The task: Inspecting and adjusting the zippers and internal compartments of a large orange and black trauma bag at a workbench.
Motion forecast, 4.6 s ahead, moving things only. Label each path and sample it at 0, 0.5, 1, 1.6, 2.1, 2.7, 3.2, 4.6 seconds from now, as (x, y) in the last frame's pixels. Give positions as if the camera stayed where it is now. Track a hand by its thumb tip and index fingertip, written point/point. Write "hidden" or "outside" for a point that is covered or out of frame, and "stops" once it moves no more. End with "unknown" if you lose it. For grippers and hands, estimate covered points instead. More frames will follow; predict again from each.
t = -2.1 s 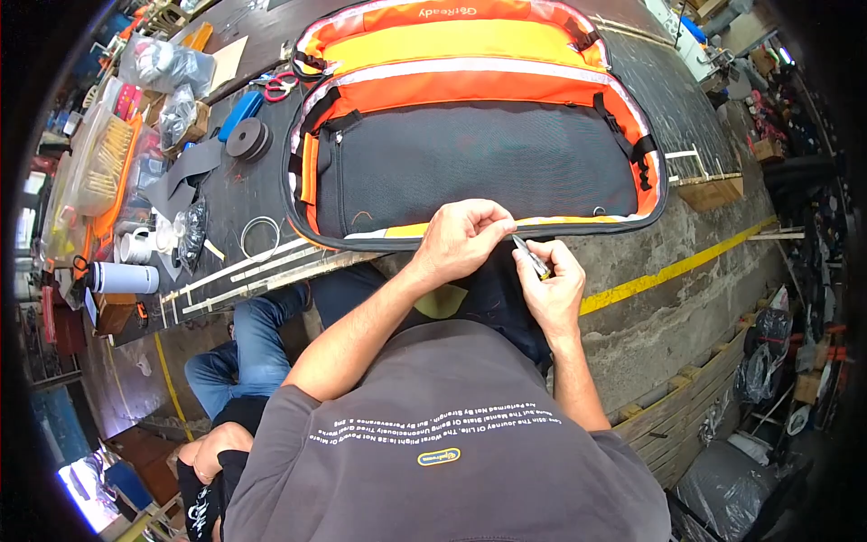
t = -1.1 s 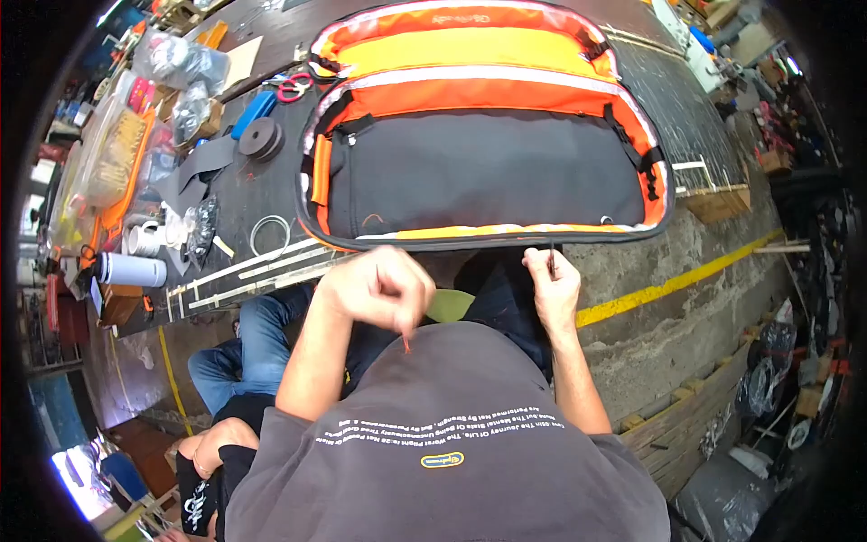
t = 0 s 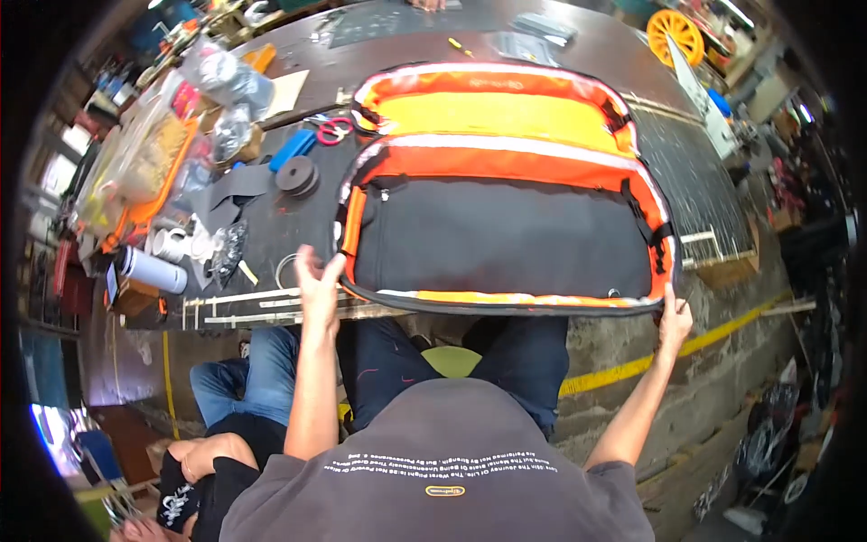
orange and black trauma bag: (501, 190) (499, 189) (486, 188) (503, 216) stops
small metal thread snips: (671, 335) (666, 338) (628, 366) (599, 376) (661, 384) (643, 377) (629, 390) (625, 387)
left hand: (337, 254)/(313, 243) (323, 204)/(331, 161) (281, 127)/(301, 104) (309, 221)/(324, 209) (570, 368)/(579, 362) (606, 383)/(590, 393) (624, 343)/(621, 345) (600, 375)/(604, 362)
right hand: (666, 284)/(669, 311) (648, 322)/(655, 342) (610, 345)/(617, 367) (583, 375)/(589, 358) (650, 372)/(641, 390) (638, 364)/(626, 373) (621, 387)/(632, 383) (622, 379)/(631, 379)

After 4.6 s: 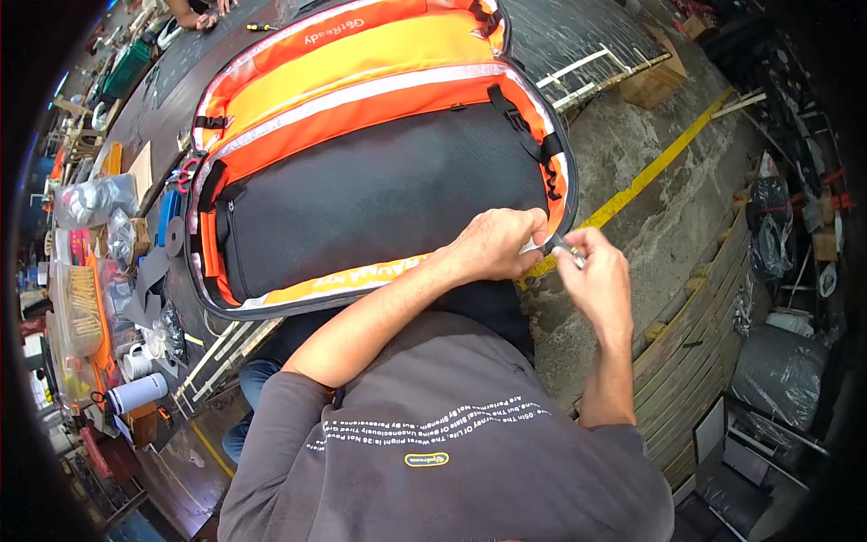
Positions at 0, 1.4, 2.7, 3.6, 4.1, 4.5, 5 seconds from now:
orange and black trauma bag: (377, 144) (377, 144) (377, 144) (365, 154) (374, 140) (371, 143) (427, 102)
small metal thread snips: (572, 252) (573, 223) hidden hidden hidden hidden hidden
left hand: (535, 252)/(532, 236) (559, 218)/(560, 222) (329, 375)/(328, 382) (241, 321)/(235, 329) (289, 301)/(316, 290) (316, 303)/(310, 290) (209, 111)/(208, 105)
right hand: (562, 246)/(576, 240) (574, 229)/(579, 223) (590, 163)/(609, 194) (580, 148)/(604, 174) (523, 37)/(548, 42) (526, 41)/(530, 48) (559, 148)/(573, 149)

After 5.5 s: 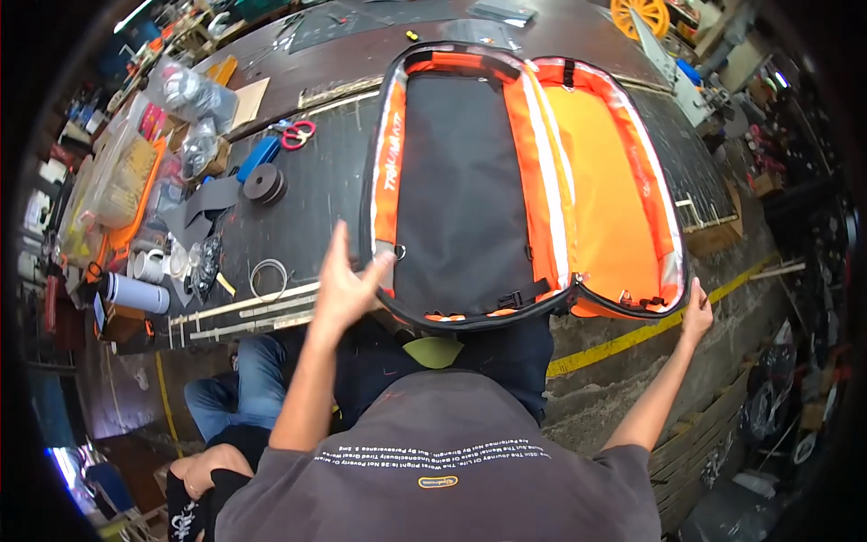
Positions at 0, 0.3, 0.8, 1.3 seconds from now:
orange and black trauma bag: (522, 190) (522, 189) (474, 184) (471, 179)
small metal thread snips: hidden (682, 300) (575, 351) (563, 363)
left hand: (388, 253)/(342, 218) (364, 246)/(362, 204) (319, 120)/(328, 99) (481, 129)/(482, 125)
right hand: (691, 278)/(688, 284) (671, 285)/(665, 286) (541, 338)/(556, 341) (537, 353)/(557, 352)

